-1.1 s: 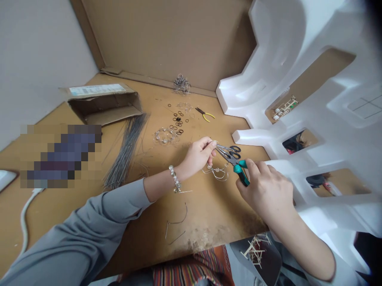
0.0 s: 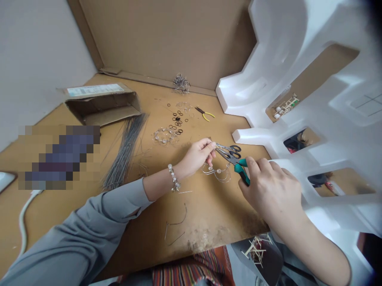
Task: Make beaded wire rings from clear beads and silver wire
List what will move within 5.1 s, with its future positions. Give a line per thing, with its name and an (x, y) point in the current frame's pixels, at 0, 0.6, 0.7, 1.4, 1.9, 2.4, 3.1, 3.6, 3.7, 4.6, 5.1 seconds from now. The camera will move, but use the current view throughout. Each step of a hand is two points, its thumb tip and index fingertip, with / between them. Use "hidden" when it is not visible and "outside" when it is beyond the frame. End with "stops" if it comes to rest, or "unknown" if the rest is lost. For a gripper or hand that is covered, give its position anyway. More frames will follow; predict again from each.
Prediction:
green-handled pliers: (238, 164) (236, 168) (236, 172) (225, 168) stops
beaded wire ring: (216, 167) (211, 161) (209, 159) (212, 155) (211, 152) (211, 158) (213, 158) (214, 161) (214, 161) (214, 152) (215, 153)
left hand: (215, 144)/(214, 150) (213, 142)/(211, 149) (211, 141)/(211, 146) (216, 138)/(215, 144) (210, 141)/(208, 145) (210, 146)/(211, 150) (207, 143)/(210, 150) (210, 148)/(210, 155) (210, 148)/(210, 155) (205, 143)/(207, 148) (207, 144)/(208, 146)
right hand: (247, 171)/(250, 168) (242, 177)/(245, 167) (243, 181)/(244, 168) (226, 171)/(228, 163) (223, 149)/(215, 143) (220, 147)/(215, 154) (224, 146)/(217, 148) (224, 148)/(218, 147) (224, 147)/(219, 146) (225, 150)/(223, 152) (228, 148)/(223, 148)

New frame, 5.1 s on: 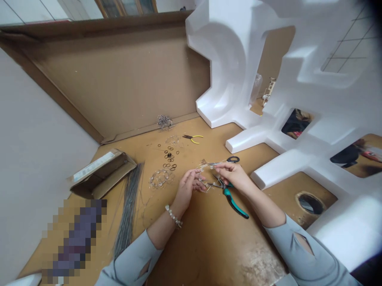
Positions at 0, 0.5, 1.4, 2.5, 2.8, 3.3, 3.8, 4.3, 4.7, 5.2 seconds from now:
right hand: (216, 169)/(215, 169) (216, 168)/(215, 170) (216, 167)/(216, 169) (217, 167)/(216, 171) (218, 165)/(218, 172) (220, 162)/(217, 172) (217, 165)/(217, 172) (214, 169)/(216, 172) stops

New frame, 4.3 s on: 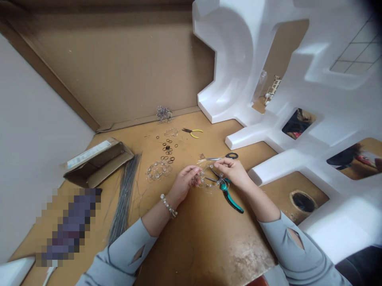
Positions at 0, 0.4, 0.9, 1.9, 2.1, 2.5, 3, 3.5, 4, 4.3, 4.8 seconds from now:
beaded wire ring: (208, 177) (208, 178) (208, 177) (206, 176) (206, 177) (203, 187) (202, 189) (203, 189) (203, 187) stops
right hand: (214, 164)/(215, 167) (214, 164)/(215, 167) (214, 164)/(215, 167) (219, 161)/(216, 160) (218, 166)/(215, 160) (212, 171)/(210, 164) (208, 174)/(207, 168) (208, 174)/(205, 168) (209, 171)/(207, 167) stops

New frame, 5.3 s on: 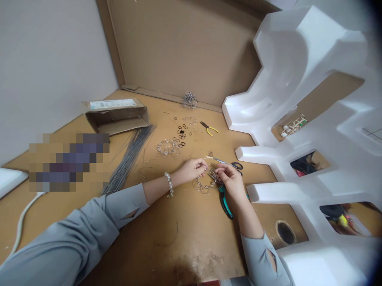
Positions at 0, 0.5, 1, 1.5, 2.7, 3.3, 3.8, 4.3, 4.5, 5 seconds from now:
green-handled pliers: (222, 188) (222, 188) (222, 188) (222, 188) (222, 188) (222, 188) (222, 188) (224, 188) (224, 188) (246, 186)
beaded wire ring: (205, 180) (203, 184) (200, 191) (195, 198) stops
left hand: (207, 168)/(207, 169) (208, 171)/(207, 172) (196, 149)/(200, 151) (180, 160)/(177, 164) (205, 175)/(203, 179) (213, 170)/(209, 170) (212, 171)/(207, 173) (213, 172)/(210, 173) (213, 173)/(210, 174) (211, 173)/(204, 174)
right hand: (217, 170)/(217, 166) (217, 172)/(216, 167) (210, 179)/(208, 174) (209, 182)/(204, 180) (213, 180)/(209, 184) (213, 172)/(208, 174) (212, 174)/(206, 175) (223, 202)/(231, 183) (226, 206)/(231, 185) (249, 189)/(249, 177)

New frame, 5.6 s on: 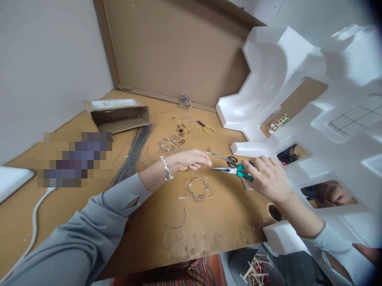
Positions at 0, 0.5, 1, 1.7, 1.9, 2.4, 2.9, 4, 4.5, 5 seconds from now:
green-handled pliers: (239, 171) (239, 168) (246, 173) (239, 174) (238, 173) (236, 172) (238, 175) (234, 180) stops
left hand: (214, 165)/(208, 166) (214, 163)/(211, 165) (212, 172)/(208, 172) (211, 165)/(209, 166) (212, 167)/(209, 166) (213, 166)/(208, 167) (216, 166)/(213, 168) (212, 172)/(209, 174) (206, 167)/(204, 168) (203, 173)/(199, 178)
right hand: (246, 171)/(241, 162) (250, 173)/(245, 168) (258, 177)/(249, 169) (248, 174)/(241, 165) (245, 173)/(241, 163) (246, 172)/(239, 164) (246, 181)/(242, 176) (223, 175)/(220, 170) (214, 167)/(212, 171) (214, 167)/(213, 171)

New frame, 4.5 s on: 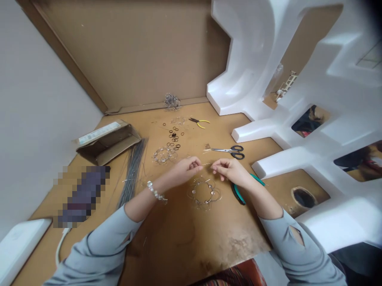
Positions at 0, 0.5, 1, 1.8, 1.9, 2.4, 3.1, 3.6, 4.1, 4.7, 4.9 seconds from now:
beaded wire ring: (203, 193) (204, 191) (205, 186) (205, 180) (204, 181) (203, 184) (202, 189) (208, 195) (206, 193) (209, 180) (211, 179)
short silver wire piece: (207, 164) (210, 164) (209, 163) (209, 163) (208, 164) (209, 152) stops
left hand: (203, 169)/(202, 171) (203, 176)/(201, 182) (203, 172)/(200, 178) (200, 169)/(197, 175) (200, 168)/(197, 175) (201, 169)/(197, 175) (203, 172)/(200, 177) (205, 175)/(208, 173) (209, 179)/(206, 177) (201, 168)/(197, 170) (203, 171)/(201, 171)
right hand: (211, 168)/(212, 171) (212, 168)/(212, 172) (216, 162)/(216, 164) (216, 161)/(216, 164) (216, 161)/(216, 164) (208, 176)/(204, 177) (211, 181)/(209, 185) (214, 180)/(210, 182) (211, 176)/(207, 175) (215, 178)/(213, 180) (215, 172)/(213, 176)

